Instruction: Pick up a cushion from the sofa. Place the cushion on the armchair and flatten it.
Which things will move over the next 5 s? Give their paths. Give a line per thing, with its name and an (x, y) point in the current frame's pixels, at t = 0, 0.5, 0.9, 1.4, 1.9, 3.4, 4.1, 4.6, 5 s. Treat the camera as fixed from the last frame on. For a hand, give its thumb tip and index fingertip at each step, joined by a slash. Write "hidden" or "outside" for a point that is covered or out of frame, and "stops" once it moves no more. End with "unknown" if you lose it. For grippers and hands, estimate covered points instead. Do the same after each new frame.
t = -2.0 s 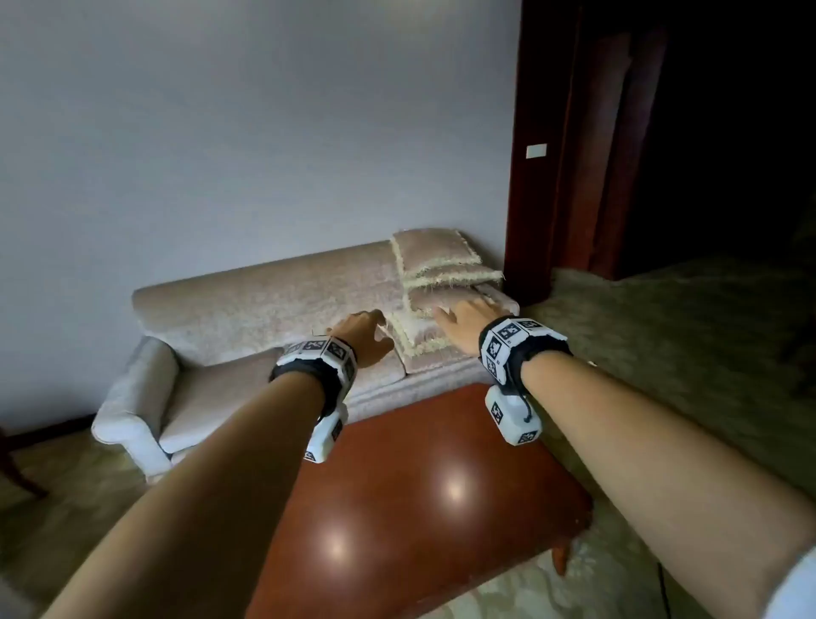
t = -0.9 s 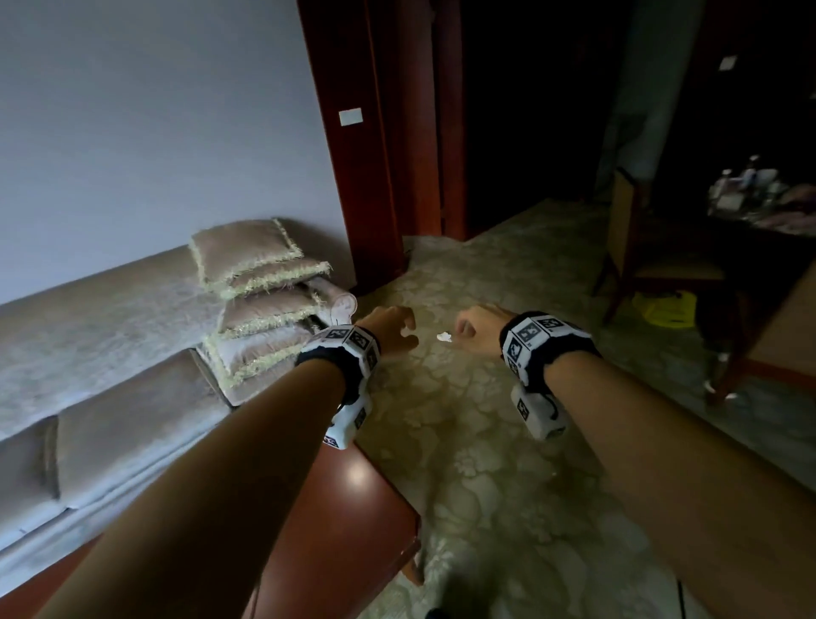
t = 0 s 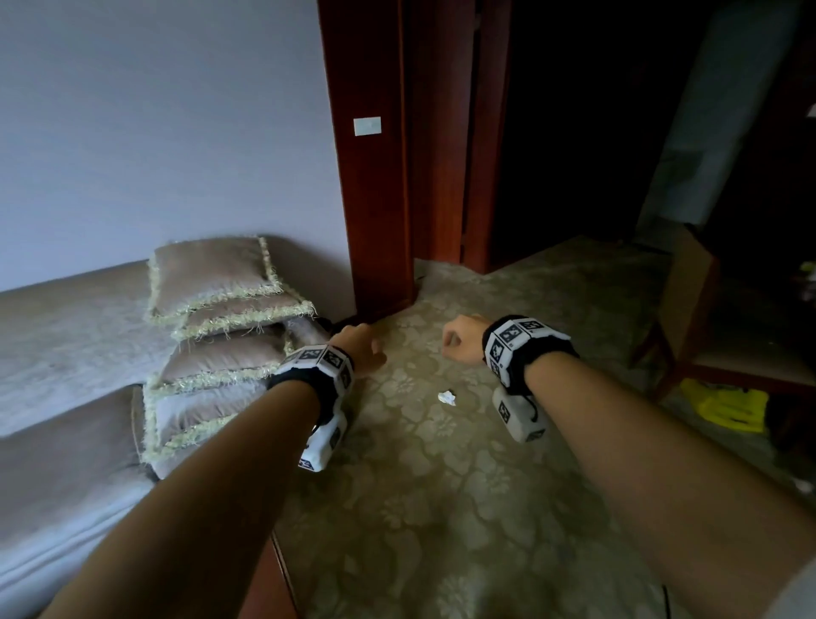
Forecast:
beige velvet cushion with cream fringe: (212, 273) (212, 273) (212, 273) (212, 273) (212, 273) (211, 268) (208, 229) (221, 252) (209, 255)
left hand: (380, 357)/(379, 361) (331, 293)/(331, 300) (288, 279)/(290, 284) (235, 251)/(238, 255) (210, 253)/(209, 252) (209, 276)/(210, 272) (198, 207)/(196, 175) (211, 230)/(200, 220) (200, 232)/(183, 229)
right hand: (441, 349)/(448, 352) (361, 284)/(366, 289) (301, 272)/(307, 276) (258, 245)/(263, 250) (241, 249)/(241, 251) (230, 265)/(252, 270) (203, 202)/(208, 199) (235, 220)/(232, 212) (221, 212)/(210, 211)

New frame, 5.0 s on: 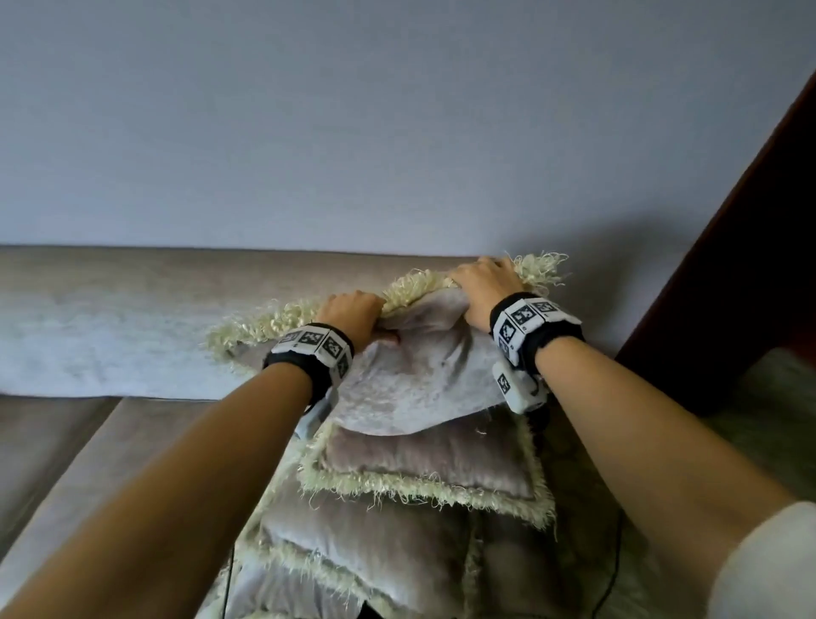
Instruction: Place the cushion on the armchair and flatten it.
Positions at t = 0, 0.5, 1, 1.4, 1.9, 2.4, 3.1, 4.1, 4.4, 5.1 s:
beige velvet cushion with cream fringe: (408, 361) (186, 404) outside outside outside outside outside outside outside hidden
left hand: (403, 343)/(373, 325) (166, 365)/(116, 362) outside outside outside outside outside outside unknown
right hand: (469, 300)/(446, 284) (217, 285)/(190, 272) outside outside outside outside outside outside outside unknown

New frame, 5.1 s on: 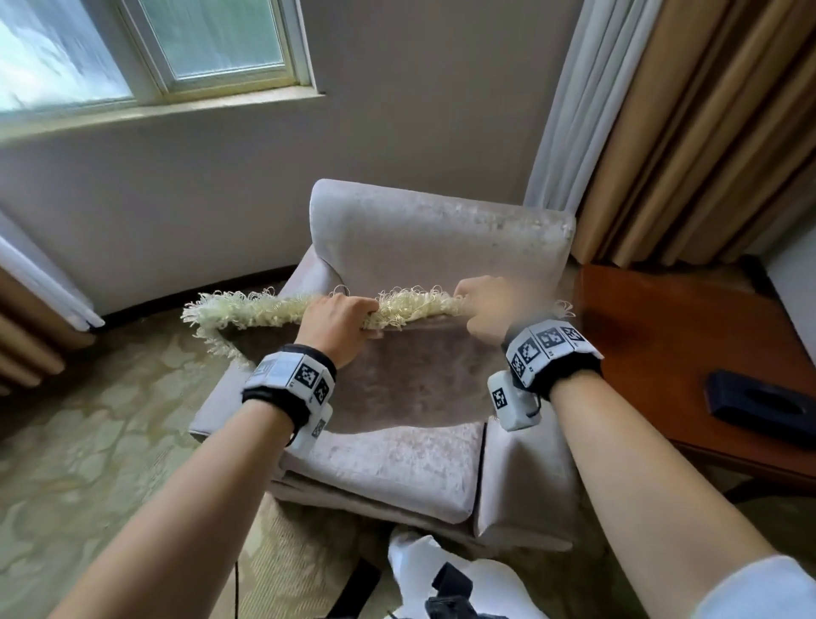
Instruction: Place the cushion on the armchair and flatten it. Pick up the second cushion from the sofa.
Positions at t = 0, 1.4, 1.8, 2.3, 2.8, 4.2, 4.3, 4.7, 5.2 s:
beige velvet cushion with cream fringe: (402, 370) (411, 253) (413, 263) (410, 273) (411, 283) (395, 270) (395, 270) (395, 270) hidden
left hand: (382, 334)/(365, 332) (409, 215)/(403, 211) (395, 262)/(399, 249) (397, 280)/(395, 260) (375, 299)/(373, 281) (441, 249)/(457, 232) (463, 259)/(480, 248) (628, 361)/(670, 347) outside
right hand: (483, 323)/(452, 304) (473, 233)/(464, 232) (457, 268)/(456, 266) (394, 293)/(399, 267) (443, 306)/(458, 289) (467, 257)/(492, 240) (494, 264)/(523, 248) (683, 415)/(750, 412) unknown

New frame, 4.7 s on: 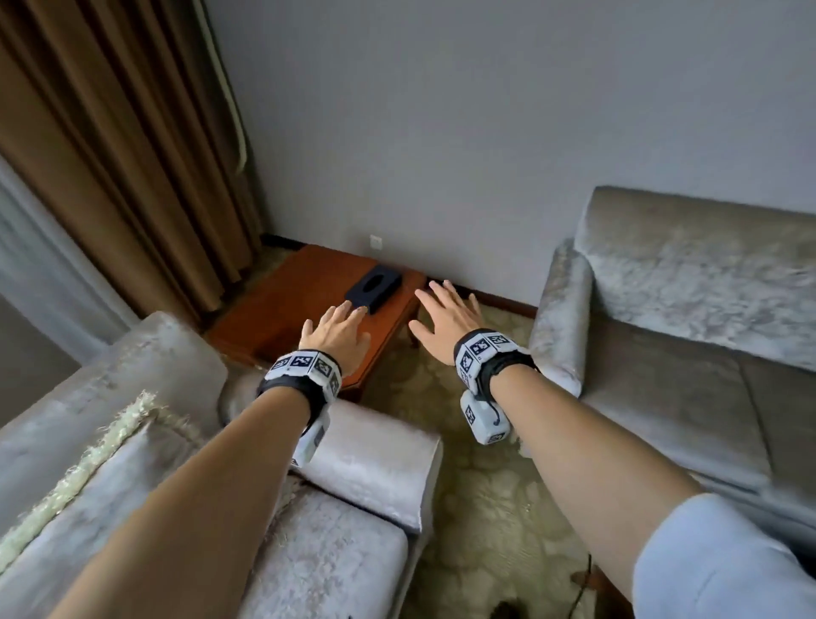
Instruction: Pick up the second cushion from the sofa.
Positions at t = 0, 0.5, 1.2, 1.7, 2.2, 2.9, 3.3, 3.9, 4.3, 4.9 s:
left hand: (368, 330)/(365, 303) (643, 284)/(643, 260) outside outside outside outside outside outside outside outside
right hand: (415, 320)/(419, 289) (700, 298)/(708, 275) outside outside outside outside outside outside outside outside

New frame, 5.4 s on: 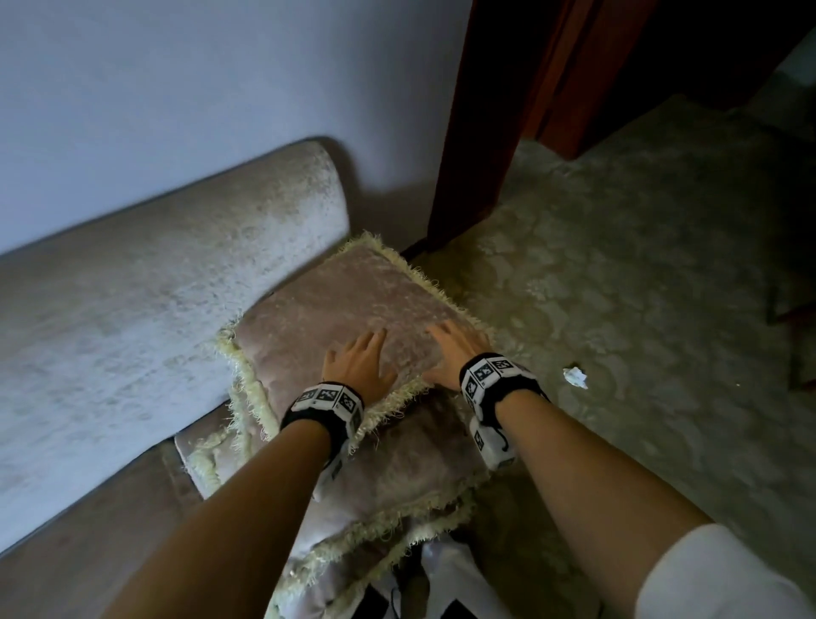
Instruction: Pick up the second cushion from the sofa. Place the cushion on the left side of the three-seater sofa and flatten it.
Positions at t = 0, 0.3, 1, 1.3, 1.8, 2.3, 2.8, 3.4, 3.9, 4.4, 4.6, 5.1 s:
beige velvet cushion with cream fringe: (351, 332) (352, 333) (347, 337) (351, 321) (331, 335) (339, 354) (311, 370) outside outside hidden hidden hidden
left hand: (398, 363)/(384, 324) (395, 395)/(367, 351) (364, 406)/(358, 356) (339, 375)/(332, 348) (293, 282)/(274, 277) (351, 362)/(297, 305) (215, 375)/(228, 374) outside unknown
right hand: (422, 373)/(427, 328) (414, 390)/(397, 343) (409, 366)/(380, 343) (394, 333)/(373, 314) (357, 269)/(347, 254) (370, 348)/(350, 281) (331, 322)/(305, 316) outside unknown

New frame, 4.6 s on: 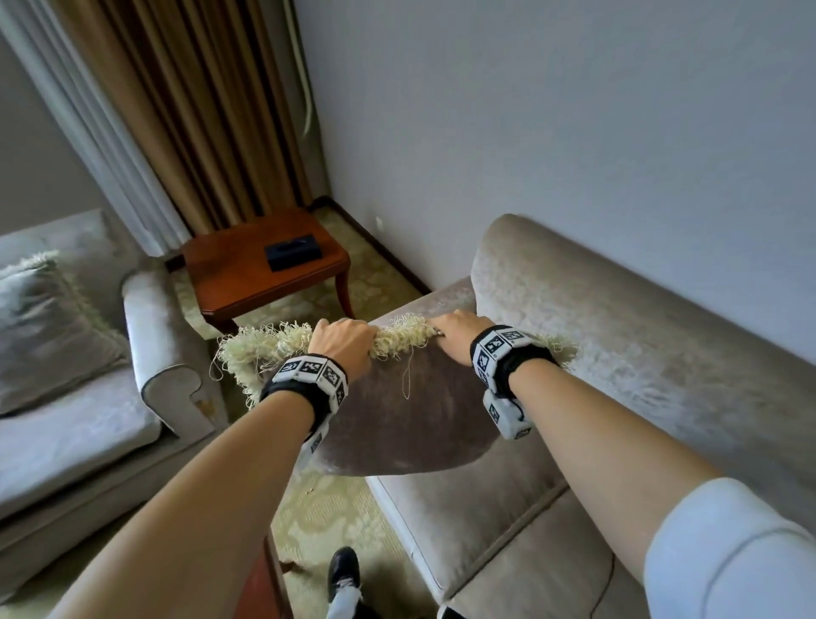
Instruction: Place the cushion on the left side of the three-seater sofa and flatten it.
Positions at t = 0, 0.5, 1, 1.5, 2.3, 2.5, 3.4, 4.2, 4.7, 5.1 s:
beige velvet cushion with cream fringe: (402, 400) (434, 335) (496, 326) (507, 321) (515, 317) (514, 319) (519, 335) (512, 339) stops
left hand: (359, 348)/(369, 350) (417, 284)/(422, 293) (488, 280)/(493, 289) (499, 285)/(507, 295) (501, 288)/(506, 294) (498, 298)/(513, 292) (482, 344)/(511, 340) (469, 324)/(484, 318) (472, 339)/(485, 335) (472, 358)/(488, 354)
right hand: (439, 334)/(430, 329) (477, 296)/(482, 303) (537, 304)/(540, 304) (536, 312)/(541, 324) (557, 331)/(554, 335) (519, 330)/(534, 320) (491, 351)/(510, 340) (518, 365)/(539, 363) (495, 355)/(526, 352) (485, 376)/(523, 381)

